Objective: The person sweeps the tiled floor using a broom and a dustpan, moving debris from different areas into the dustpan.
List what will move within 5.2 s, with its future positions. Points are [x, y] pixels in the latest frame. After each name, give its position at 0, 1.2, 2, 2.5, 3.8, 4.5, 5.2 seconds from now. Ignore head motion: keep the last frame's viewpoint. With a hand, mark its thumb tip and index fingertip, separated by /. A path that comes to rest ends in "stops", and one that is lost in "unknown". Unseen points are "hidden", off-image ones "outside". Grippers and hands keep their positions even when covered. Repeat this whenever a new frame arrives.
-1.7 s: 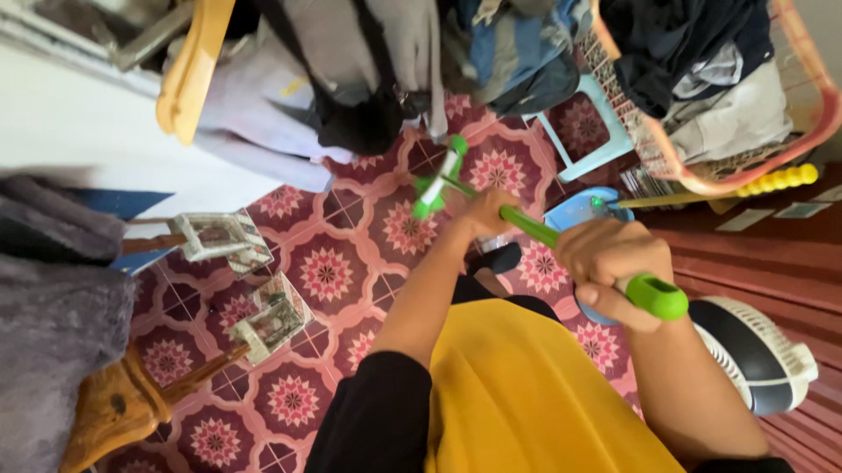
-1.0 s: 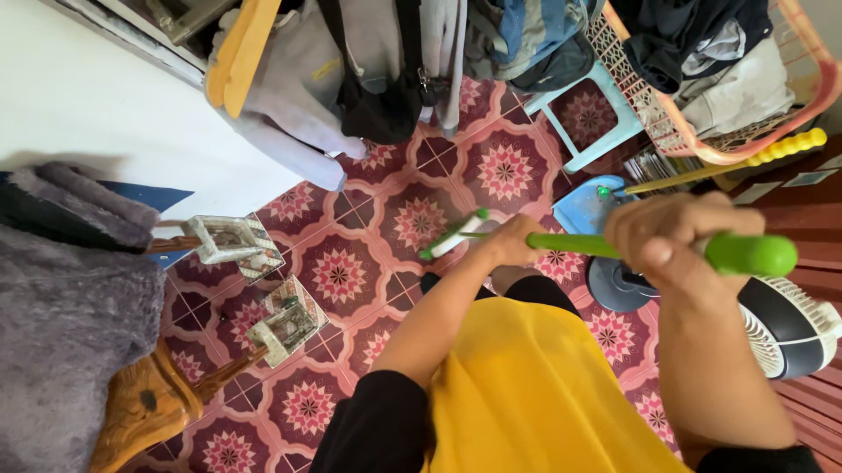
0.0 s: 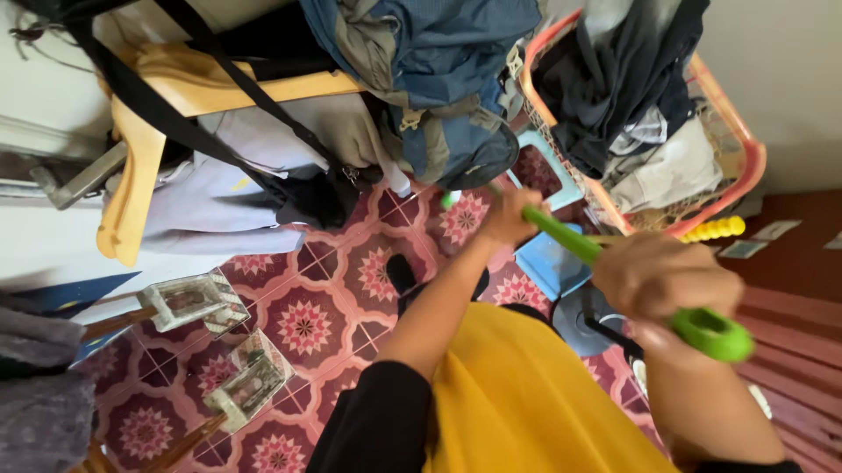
green broom: [539, 219] [434, 228] [421, 230] [398, 255] [390, 292] [271, 346] [234, 352]
left hand: [552, 206]/[533, 212] [451, 216]/[445, 218] [449, 212]/[440, 205] [427, 239]/[412, 245] [424, 261]/[409, 264] [340, 307]/[331, 311] [303, 314]/[291, 317]
right hand: [650, 331]/[665, 321] [498, 285]/[511, 307] [385, 276]/[392, 293] [386, 322]/[408, 342] [347, 404]/[380, 413] outside [139, 471]/outside

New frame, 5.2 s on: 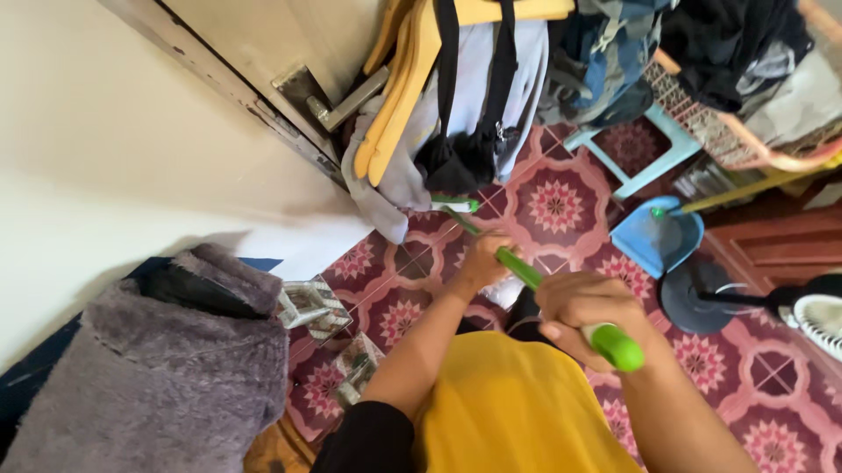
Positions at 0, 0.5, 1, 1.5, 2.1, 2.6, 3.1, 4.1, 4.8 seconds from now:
green broom: [509, 260] [512, 254] [544, 235] [485, 272] [475, 294] [506, 314] [488, 312] [524, 320] [474, 314]
left hand: [521, 250]/[505, 255] [518, 249]/[501, 253] [550, 226]/[538, 229] [502, 264]/[492, 266] [488, 287]/[480, 288] [525, 279]/[509, 291] [499, 292]/[489, 294] [549, 310]/[523, 313] [475, 296]/[471, 296]
right hand: [539, 320]/[572, 330] [533, 318]/[568, 311] [573, 297]/[612, 307] [507, 344]/[541, 353] [487, 367]/[518, 381] [551, 423]/[570, 433] [550, 420]/[570, 423] [676, 428]/[674, 423] [536, 377]/[558, 393]

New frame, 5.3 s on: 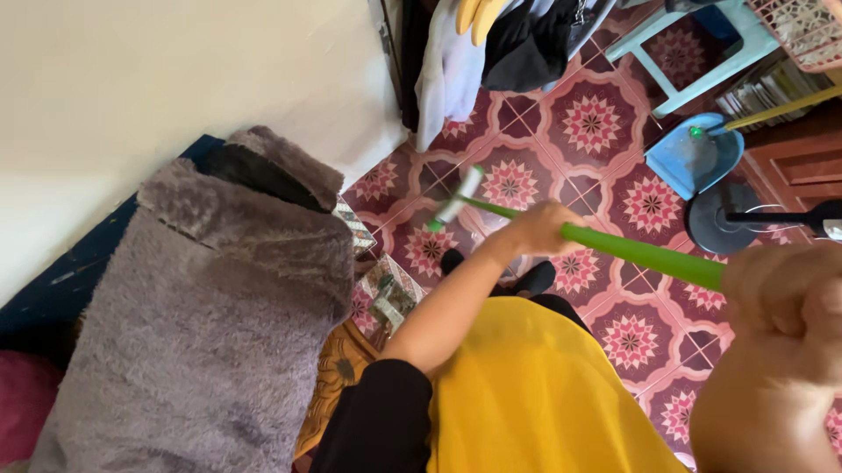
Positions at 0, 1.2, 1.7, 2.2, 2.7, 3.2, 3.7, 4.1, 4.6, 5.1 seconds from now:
green broom: [574, 233] [605, 281] [630, 309] [511, 416] [516, 383] [520, 430] [510, 395] outside outside outside
left hand: [579, 241]/[571, 243] [575, 272]/[586, 268] [612, 290]/[605, 281] [517, 373]/[503, 376] [512, 317]/[508, 322] [502, 370]/[505, 376] [510, 331]/[494, 337] [555, 438]/[552, 442] [525, 417]/[514, 420] [543, 418]/[543, 425]
right hand: [812, 282]/[793, 329] [718, 364]/[738, 394] outside [578, 406]/[597, 387] outside/[664, 429] outside/[602, 433] [612, 443]/[595, 401] outside outside outside

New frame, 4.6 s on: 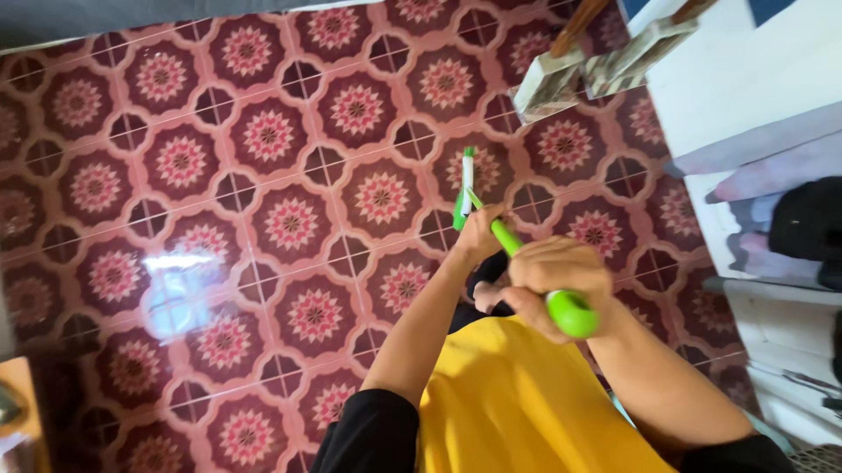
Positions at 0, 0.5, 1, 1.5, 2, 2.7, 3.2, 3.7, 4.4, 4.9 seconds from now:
green broom: [501, 233] [494, 245] [628, 187] [663, 210] [775, 239] outside outside outside outside outside
left hand: [508, 224]/[509, 212] [496, 239]/[490, 236] [627, 184]/[620, 182] [629, 216]/[627, 207] [715, 238]/[711, 229] [800, 260]/[801, 251] outside [819, 267]/[817, 266] [796, 249]/[795, 243] [769, 250]/[765, 244]
right hand: [506, 289]/[537, 298] [601, 216]/[624, 243] [694, 224]/[701, 243] outside outside outside outside outside outside outside

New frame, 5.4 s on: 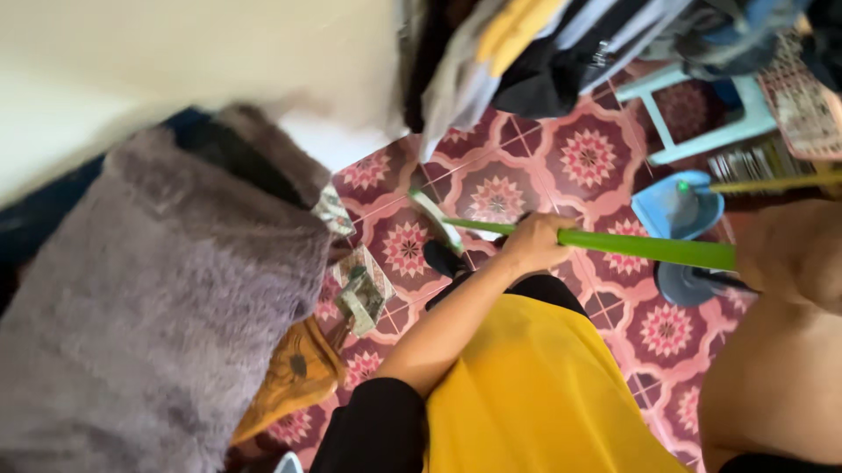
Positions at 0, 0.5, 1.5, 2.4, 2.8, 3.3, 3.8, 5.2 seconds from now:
green broom: [571, 238] [613, 274] [666, 389] [676, 440] [688, 435] [657, 367] [685, 259] [787, 63]
blue dustpan with long yellow handle: [683, 198] [683, 198] [683, 198] [683, 198] [683, 198] [683, 198] [683, 198] [757, 146]
left hand: [576, 238]/[580, 232] [599, 248]/[580, 257] [610, 369]/[605, 366] [613, 411]/[587, 402] [625, 402]/[605, 388] [597, 329]/[580, 324] [626, 255]/[613, 253] [812, 71]/[793, 79]
right hand: [742, 357]/[750, 326] outside/[751, 447] outside outside outside outside outside outside

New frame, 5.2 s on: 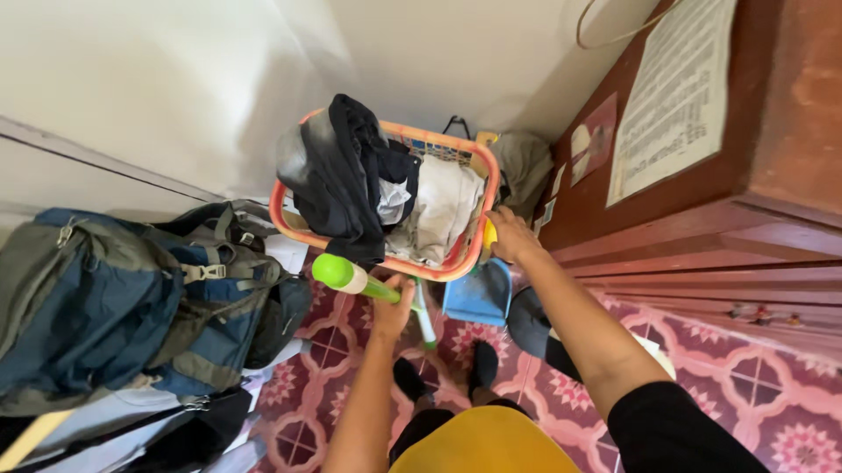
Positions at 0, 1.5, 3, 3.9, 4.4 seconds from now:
green broom: [388, 294] [311, 440] outside outside outside
blue dustpan with long yellow handle: [479, 284] [311, 359] [235, 372] [231, 383] [222, 387]
left hand: [412, 283]/[408, 293] [313, 432]/[313, 432] outside outside outside
right hand: [496, 247]/[487, 210] [316, 321]/[323, 307] [215, 323]/[217, 311] [219, 328]/[219, 307] [216, 338]/[211, 307]

